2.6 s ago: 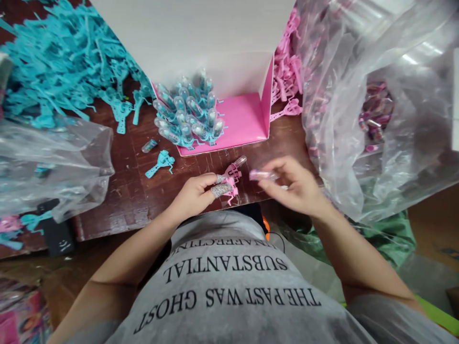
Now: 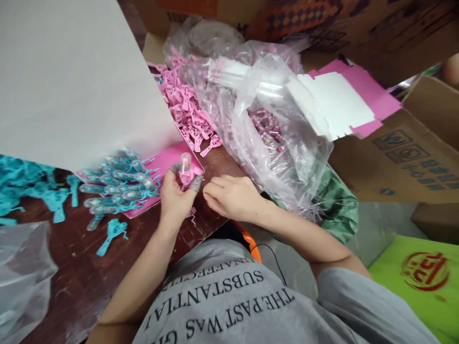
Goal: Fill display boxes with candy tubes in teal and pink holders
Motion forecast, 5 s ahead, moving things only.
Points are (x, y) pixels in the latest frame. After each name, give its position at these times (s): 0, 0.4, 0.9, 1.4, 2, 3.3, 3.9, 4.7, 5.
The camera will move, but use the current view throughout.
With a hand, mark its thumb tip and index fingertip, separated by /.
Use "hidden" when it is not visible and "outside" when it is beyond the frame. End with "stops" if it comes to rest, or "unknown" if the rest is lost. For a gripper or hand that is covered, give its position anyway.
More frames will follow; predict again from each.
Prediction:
pink plastic holder: (192, 213) (192, 213) (192, 213) (192, 213) (192, 213) (192, 213) (198, 202) (186, 213) (181, 204)
clear candy tube: (188, 202) (188, 202) (188, 202) (188, 202) (188, 202) (188, 202) (201, 191) (188, 203) (182, 190)
pink plastic holder: (186, 177) (179, 183) (192, 200) (186, 214) (171, 164) (152, 154) (147, 153) stops
clear candy tube: (186, 161) (170, 168) (190, 187) (196, 198) (192, 150) (149, 140) (150, 144) stops
clear candy tube: hidden hidden (220, 186) (197, 214) hidden hidden hidden hidden hidden
clear candy tube: hidden hidden hidden hidden hidden hidden hidden (198, 215) (198, 204)
left hand: (200, 177)/(189, 165) (201, 186)/(191, 180) (197, 204)/(198, 197) (190, 221)/(191, 220) (161, 198)/(136, 169) (145, 192)/(144, 182) (204, 211)/(202, 202) (191, 221)/(190, 222) (185, 213)/(184, 196)
right hand: (209, 191)/(211, 192) (272, 149)/(270, 145) (227, 189)/(218, 179) (199, 219)/(197, 214) (166, 175)/(161, 160) (155, 154)/(145, 143) (265, 139)/(266, 140) (201, 220)/(192, 215) (202, 198)/(192, 190)

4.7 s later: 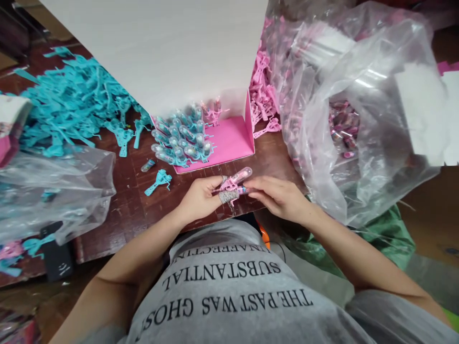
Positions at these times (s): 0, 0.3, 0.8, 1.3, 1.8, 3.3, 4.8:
pink plastic holder: (229, 184) (233, 173) (242, 109) (221, 109) (220, 105) (224, 110) (224, 110)
clear candy tube: (242, 175) (250, 161) (261, 103) (232, 105) hidden hidden hidden
clear candy tube: (247, 190) (258, 179) hidden hidden hidden hidden hidden
pink plastic holder: hidden hidden hidden hidden hidden (280, 145) (268, 165)
left hand: (238, 194)/(234, 194) (243, 183)/(243, 167) (209, 121)/(209, 110) (200, 121)/(204, 113) (194, 122)/(202, 110) (268, 152)/(276, 144) (259, 163)/(266, 164)
right hand: (250, 196)/(241, 188) (270, 173)/(254, 163) (252, 111)/(248, 108) (240, 101)/(244, 105) (236, 97)/(233, 99) (334, 116)/(340, 98) (311, 145)/(293, 162)

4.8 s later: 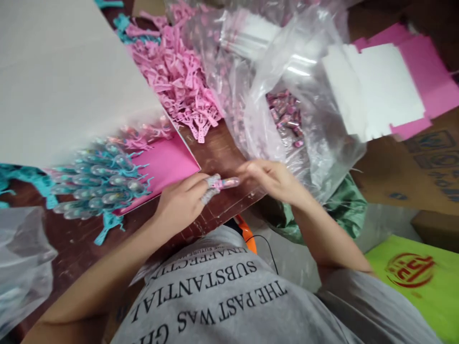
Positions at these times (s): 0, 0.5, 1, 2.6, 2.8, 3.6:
pink plastic holder: (217, 185) (200, 185) (186, 196) (139, 148) (132, 131) (151, 150)
clear candy tube: (230, 182) (202, 171) (190, 183) hidden (130, 136) hidden
clear candy tube: hidden (281, 146) (197, 203) (130, 140) (113, 109) (136, 149)
left hand: (206, 187)/(215, 184) (209, 194)/(206, 190) (194, 208)/(195, 198) (105, 170)/(113, 185) (89, 155)/(102, 171) (101, 156)/(108, 166)
right hand: (248, 161)/(242, 175) (276, 153)/(268, 140) (201, 207)/(189, 200) (112, 153)/(88, 137) (113, 162)/(107, 109) (130, 156)/(146, 146)

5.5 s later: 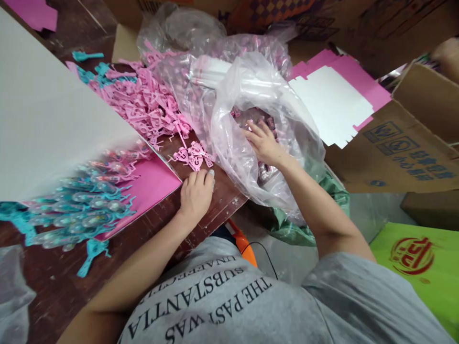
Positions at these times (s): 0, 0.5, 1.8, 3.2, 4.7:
pink plastic holder: (194, 158) (194, 172) (192, 189) (195, 226) (171, 220)
clear candy tube: hidden hidden hidden (205, 223) (182, 203)
pink plastic holder: (200, 153) (200, 153) (202, 175) (209, 175) (209, 175)
left hand: (210, 180)/(212, 173) (206, 196)/(211, 188) (187, 198)/(194, 189) (191, 225)/(198, 228) (188, 223)/(189, 216)
right hand: (246, 142)/(239, 131) (261, 179)/(259, 169) (208, 183)/(206, 171) (207, 231)/(202, 216) (213, 218)/(201, 210)

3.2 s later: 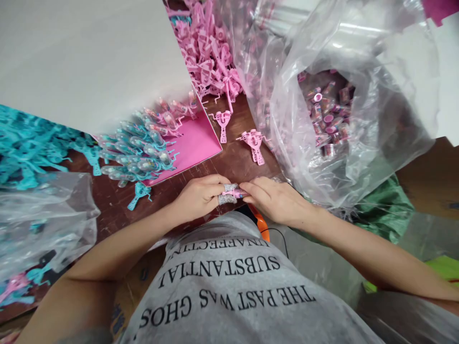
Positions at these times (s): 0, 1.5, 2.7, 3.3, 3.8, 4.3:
pink plastic holder: (233, 193) (214, 180) (181, 119) hidden hidden (172, 123)
clear candy tube: (242, 193) (223, 167) (189, 112) hidden hidden hidden
left hand: (227, 192)/(233, 196) (227, 188)/(226, 182) (151, 137)/(164, 131) (174, 111)/(183, 117) (201, 121)/(198, 115) (239, 143)/(243, 132)
right hand: (245, 201)/(239, 186) (258, 189)/(247, 177) (189, 124)/(197, 116) (195, 112)/(190, 100) (231, 93)/(221, 56) (318, 137)/(317, 123)

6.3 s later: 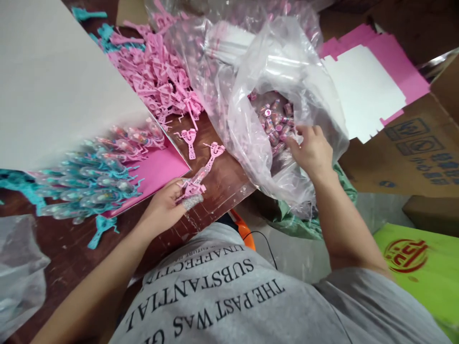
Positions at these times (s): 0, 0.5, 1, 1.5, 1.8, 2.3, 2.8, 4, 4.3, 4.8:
pink plastic holder: (192, 188) (186, 191) (176, 200) (153, 212) (158, 176) (116, 162) (120, 168) hidden (135, 160) (135, 160)
clear candy tube: (200, 175) (191, 177) (187, 188) (154, 195) hidden hidden hidden hidden hidden hidden
clear candy tube: (293, 139) (204, 190) (189, 200) (167, 203) (167, 165) hidden hidden hidden hidden hidden
pink plastic holder: (215, 151) (215, 151) (215, 151) (215, 151) (215, 151) (215, 151) (215, 151) (215, 151) (216, 150) (216, 173)
left hand: (199, 193)/(201, 186) (199, 196)/(203, 187) (178, 208)/(180, 203) (157, 214)/(163, 218) (132, 226)/(126, 221) (98, 184)/(110, 183) (104, 184)/(107, 184) unknown
right hand: (282, 137)/(289, 129) (212, 197)/(206, 185) (188, 207)/(181, 201) (175, 213)/(132, 195) (155, 184)/(149, 175) (125, 160)/(128, 156) (124, 160)/(132, 166) (125, 159)/(114, 153) (256, 114)/(261, 117) (230, 168)/(218, 158)

